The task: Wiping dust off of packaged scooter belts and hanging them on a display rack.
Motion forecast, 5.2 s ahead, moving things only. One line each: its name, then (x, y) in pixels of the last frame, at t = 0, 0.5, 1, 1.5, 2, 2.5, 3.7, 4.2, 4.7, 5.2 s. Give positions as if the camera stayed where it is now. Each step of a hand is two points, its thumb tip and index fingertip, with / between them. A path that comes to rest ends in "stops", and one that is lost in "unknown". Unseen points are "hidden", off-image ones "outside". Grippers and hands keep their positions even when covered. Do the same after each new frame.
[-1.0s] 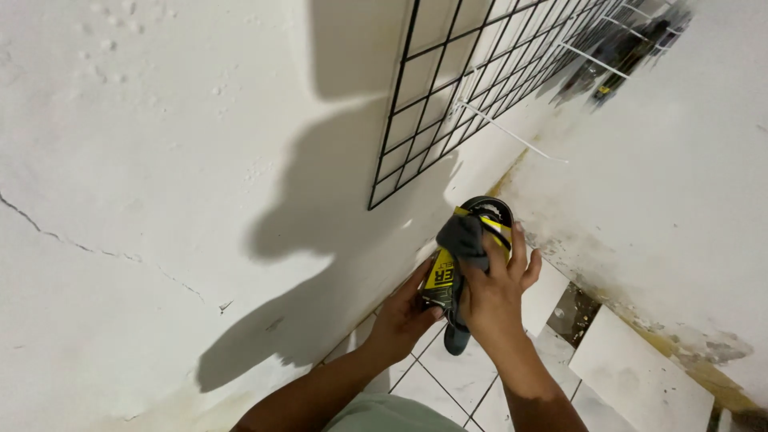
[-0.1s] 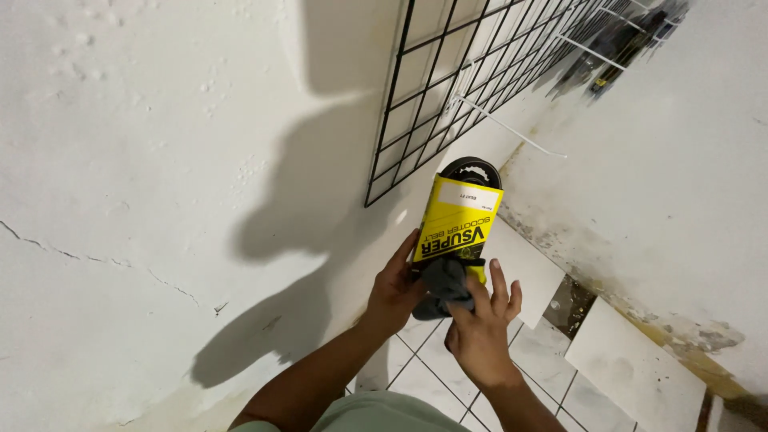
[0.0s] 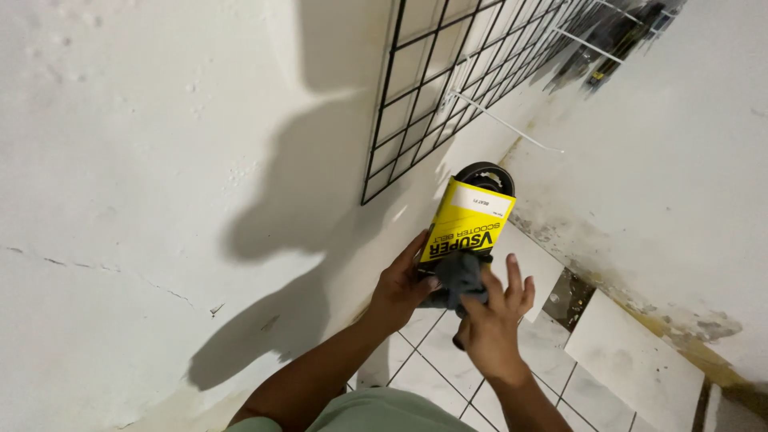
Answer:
scooter belt in yellow packaging: (468, 228) (459, 220) (479, 251) (476, 246) (464, 263) (458, 236) (460, 255) (472, 283) (451, 258) (461, 281)
dark gray cleaning cloth: (458, 281) (466, 283) (522, 264) (484, 297) (491, 296) (448, 322) (445, 316) (493, 280) (437, 323) (473, 280)
left hand: (437, 283)/(423, 234) (438, 269)/(423, 227) (452, 297)/(442, 249) (443, 298)/(441, 246) (438, 311)/(438, 259) (436, 291)/(430, 241) (433, 270)/(463, 264) (450, 299)/(477, 275) (419, 271)/(449, 272) (435, 294)/(462, 278)
right hand: (470, 296)/(461, 298) (472, 294)/(462, 288) (516, 265)/(542, 235) (489, 299)/(507, 270) (487, 299)/(504, 274) (465, 314)/(473, 289) (433, 333)/(440, 311) (471, 292)/(483, 269) (426, 339)/(423, 335) (460, 297)/(455, 284)

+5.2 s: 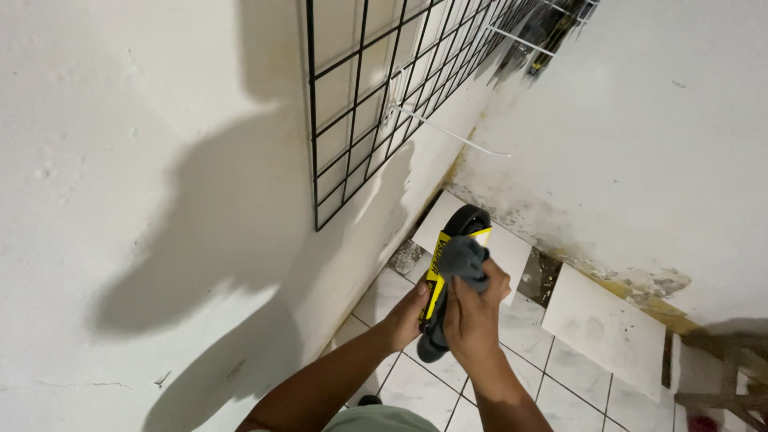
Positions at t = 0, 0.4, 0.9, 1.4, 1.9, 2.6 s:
scooter belt in yellow packaging: (451, 271) (448, 262) (453, 270) (426, 248) (443, 267) (449, 269)
dark gray cleaning cloth: (461, 269) (437, 287) (461, 278) (433, 307) (475, 248) (489, 247)
left hand: (426, 287)/(453, 269) (414, 274)/(442, 268) (421, 279)/(450, 279) (393, 260)/(434, 248) (409, 275)/(438, 271) (414, 273)/(447, 273)
right hand: (450, 288)/(444, 275) (432, 311)/(426, 294) (457, 297)/(450, 279) (439, 331)/(430, 317) (477, 264)/(466, 264) (488, 276)/(482, 256)

